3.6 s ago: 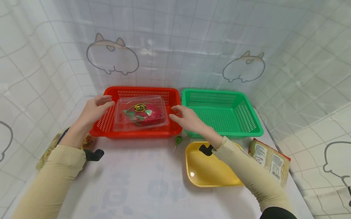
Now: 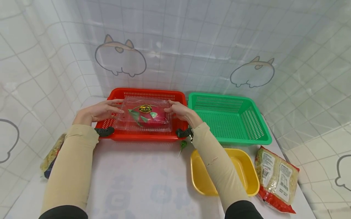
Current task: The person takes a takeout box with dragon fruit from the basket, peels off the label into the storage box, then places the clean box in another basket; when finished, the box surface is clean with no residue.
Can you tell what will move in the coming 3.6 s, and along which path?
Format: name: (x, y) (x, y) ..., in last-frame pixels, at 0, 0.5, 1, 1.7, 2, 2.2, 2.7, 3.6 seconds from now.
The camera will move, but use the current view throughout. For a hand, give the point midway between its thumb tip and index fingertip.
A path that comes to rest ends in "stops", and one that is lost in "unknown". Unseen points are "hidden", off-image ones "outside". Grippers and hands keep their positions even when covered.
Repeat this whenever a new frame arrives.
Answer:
left hand: (117, 105) (117, 104) (117, 104) (118, 101) (119, 101) (120, 101) (119, 101) (118, 97)
right hand: (161, 105) (161, 104) (160, 103) (162, 100) (163, 100) (164, 101) (164, 100) (167, 97)

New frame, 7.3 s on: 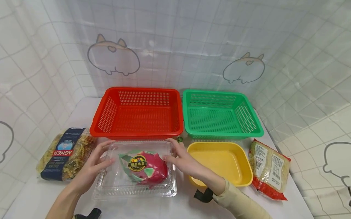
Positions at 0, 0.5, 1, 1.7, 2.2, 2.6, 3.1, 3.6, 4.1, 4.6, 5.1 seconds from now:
right hand: (158, 149) (159, 150) (158, 148) (161, 149) (162, 147) (142, 155) (134, 159) (135, 161) (135, 160) (135, 156) (136, 157)

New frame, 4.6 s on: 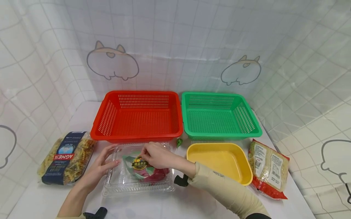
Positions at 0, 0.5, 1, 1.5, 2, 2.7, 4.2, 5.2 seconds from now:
black and yellow label sticker: (139, 164) (140, 163) (140, 163) (139, 164) (140, 163) (152, 156) (193, 155) (196, 161)
right hand: (136, 158) (137, 159) (137, 160) (137, 160) (137, 158) (149, 153) (193, 154) (194, 162)

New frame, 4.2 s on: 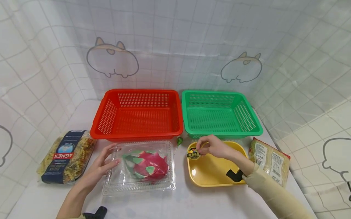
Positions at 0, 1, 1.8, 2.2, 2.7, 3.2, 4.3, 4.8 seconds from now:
black and yellow label sticker: (194, 154) (196, 160) (196, 161) (195, 161) (196, 161) (197, 161) hidden hidden
right hand: (193, 153) (194, 161) (191, 161) (189, 163) (193, 162) (200, 164) (166, 156) (163, 156)

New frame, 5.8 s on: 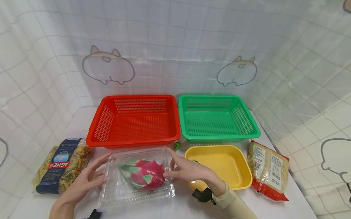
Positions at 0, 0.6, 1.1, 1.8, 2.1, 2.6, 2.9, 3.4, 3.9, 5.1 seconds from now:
clear plastic box with dragon fruit: (138, 175) (141, 175) (152, 164) (165, 149) (173, 142) (182, 134) (184, 130) (192, 127) (197, 126) (208, 113)
left hand: (103, 165) (104, 168) (111, 157) (124, 142) (134, 136) (144, 128) (148, 124) (159, 121) (167, 118) (181, 104)
right hand: (158, 162) (164, 158) (176, 150) (191, 137) (197, 131) (205, 126) (208, 125) (215, 122) (218, 122) (228, 111)

